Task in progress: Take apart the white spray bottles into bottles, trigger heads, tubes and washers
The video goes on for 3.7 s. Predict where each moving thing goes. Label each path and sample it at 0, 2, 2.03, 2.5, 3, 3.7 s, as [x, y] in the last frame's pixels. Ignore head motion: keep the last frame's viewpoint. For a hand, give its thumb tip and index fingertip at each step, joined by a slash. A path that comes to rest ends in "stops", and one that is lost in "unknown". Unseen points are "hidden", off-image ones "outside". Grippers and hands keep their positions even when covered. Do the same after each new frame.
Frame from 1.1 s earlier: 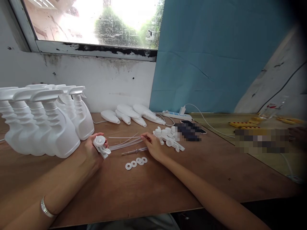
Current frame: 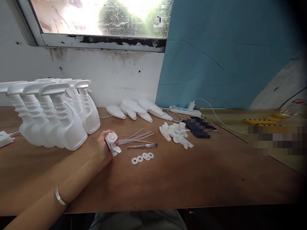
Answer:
small clear-handled screwdriver: [144, 146] [144, 146] [144, 146] [144, 146] [144, 140] [141, 145]
left hand: [110, 131]/[113, 134] [111, 131]/[113, 133] [112, 131]/[113, 133] [118, 133]/[119, 135] [118, 134]/[118, 137] [122, 136]/[122, 140]

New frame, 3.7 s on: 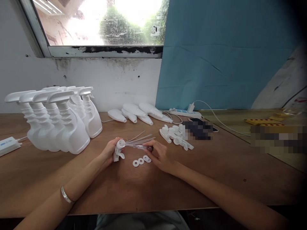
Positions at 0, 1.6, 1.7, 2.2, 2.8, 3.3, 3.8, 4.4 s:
white trigger head: [119, 149] [121, 158] [121, 158] [120, 159] stops
small clear-handled screwdriver: [141, 147] [147, 152] [147, 152] [147, 151] [149, 151] [147, 170] [148, 151] [147, 156]
left hand: [123, 139]/[123, 143] [129, 148]/[129, 151] [129, 149]/[129, 152] [129, 150]/[130, 155] [129, 151]/[128, 157] stops
right hand: [147, 151]/[144, 148] [140, 153]/[141, 153] [140, 153]/[141, 153] [140, 152]/[143, 152] [141, 150]/[146, 151] [139, 165]/[140, 167] [140, 150]/[144, 152] [140, 158]/[142, 159]

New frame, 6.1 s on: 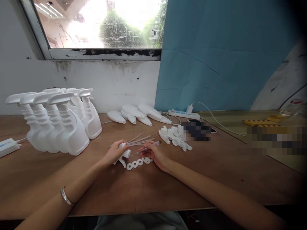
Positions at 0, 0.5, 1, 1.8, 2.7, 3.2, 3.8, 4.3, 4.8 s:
white trigger head: [122, 155] [126, 152] [130, 151] [136, 150] [164, 114] [169, 116] [167, 119] hidden hidden
small clear-handled screwdriver: [148, 148] [155, 155] [153, 159] [154, 154] [170, 109] hidden hidden hidden hidden
left hand: [131, 146]/[127, 148] [128, 152]/[131, 146] [135, 153]/[134, 146] [135, 150]/[138, 148] [131, 147]/[132, 153] [132, 150]/[132, 154] [132, 151]/[131, 154] stops
right hand: [144, 145]/[147, 147] [144, 142]/[146, 145] [137, 150]/[137, 146] [140, 147]/[141, 145] [164, 113]/[169, 111] [169, 115]/[172, 111] [167, 118]/[169, 115] [166, 126]/[166, 123] [165, 126]/[163, 123]

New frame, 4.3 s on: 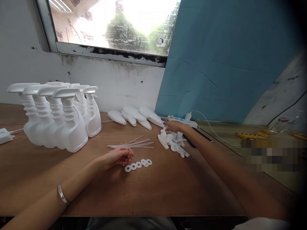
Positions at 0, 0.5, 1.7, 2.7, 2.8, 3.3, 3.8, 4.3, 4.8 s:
small clear-handled screwdriver: hidden hidden [143, 148] [149, 153] [150, 153] [150, 153] [149, 154] [149, 155] [149, 157]
white spray bottle body: [75, 129] [75, 129] [75, 129] [74, 130] [80, 130] [140, 127] [144, 128] [144, 125] [141, 128]
white trigger head: [67, 95] [67, 95] [67, 95] [69, 91] [74, 91] [105, 82] [110, 96] [115, 96] [110, 103]
left hand: [133, 153]/[132, 156] [133, 154]/[132, 156] [127, 144]/[128, 144] [77, 94]/[70, 88] [80, 91]/[73, 85] [107, 81]/[102, 73] [113, 93]/[108, 90] [123, 114]/[127, 95] [121, 110]/[120, 105]
right hand: [166, 131]/[166, 128] [165, 131]/[163, 128] [145, 152]/[146, 149] [147, 154]/[149, 151] [146, 154]/[146, 150] [146, 147]/[140, 138] [146, 147]/[147, 136] [150, 142]/[146, 143] [153, 141]/[147, 144]

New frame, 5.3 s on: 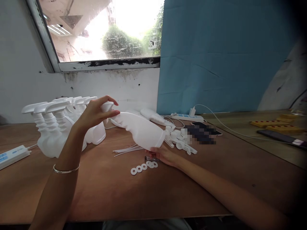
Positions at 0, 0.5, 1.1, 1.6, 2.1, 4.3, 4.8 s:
white spray bottle body: [143, 130] [144, 131] [143, 135] [143, 137] [141, 132] [129, 134] [132, 137]
white trigger head: [109, 109] [112, 116] [113, 122] [111, 128] [108, 120] [38, 102] [92, 110]
thin white dip tube: hidden hidden hidden hidden hidden [60, 60] [120, 78]
left hand: [119, 112]/[116, 107] [118, 125]/[121, 109] [121, 129]/[124, 118] [116, 134]/[122, 123] [115, 128]/[117, 121] [54, 91]/[44, 85] [103, 103]/[100, 94]
right hand: [151, 148]/[148, 146] [151, 142]/[149, 141] [149, 147]/[149, 143] [149, 148]/[147, 143] [154, 143]/[154, 132] [144, 132]/[140, 131] [129, 126]/[130, 121]

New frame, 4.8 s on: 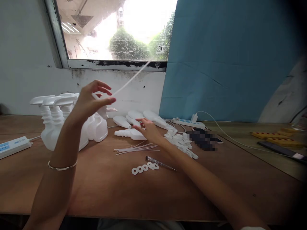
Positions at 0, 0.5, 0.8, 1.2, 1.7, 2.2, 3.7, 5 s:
small clear-handled screwdriver: [159, 163] [159, 163] [159, 163] [159, 163] [159, 163] [159, 163] [159, 163] [148, 163]
white trigger head: [103, 106] [136, 113] [138, 117] [140, 122] [141, 123] [142, 124] [144, 154] [139, 155]
thin white dip tube: [133, 77] [177, 74] [161, 60] [137, 72] [151, 78] [151, 87] [144, 144] hidden
left hand: [114, 101]/[111, 92] [146, 119]/[143, 108] [144, 121]/[139, 125] [146, 126]/[143, 131] [148, 124]/[139, 134] [148, 125]/[138, 134] [149, 158]/[142, 161] [142, 158]/[140, 158]
right hand: [135, 125]/[135, 121] [143, 110]/[141, 111] [143, 112]/[139, 114] [141, 116]/[140, 119] [144, 113]/[143, 118] [145, 113]/[144, 118] [153, 144]/[151, 145] [159, 175]/[155, 182]

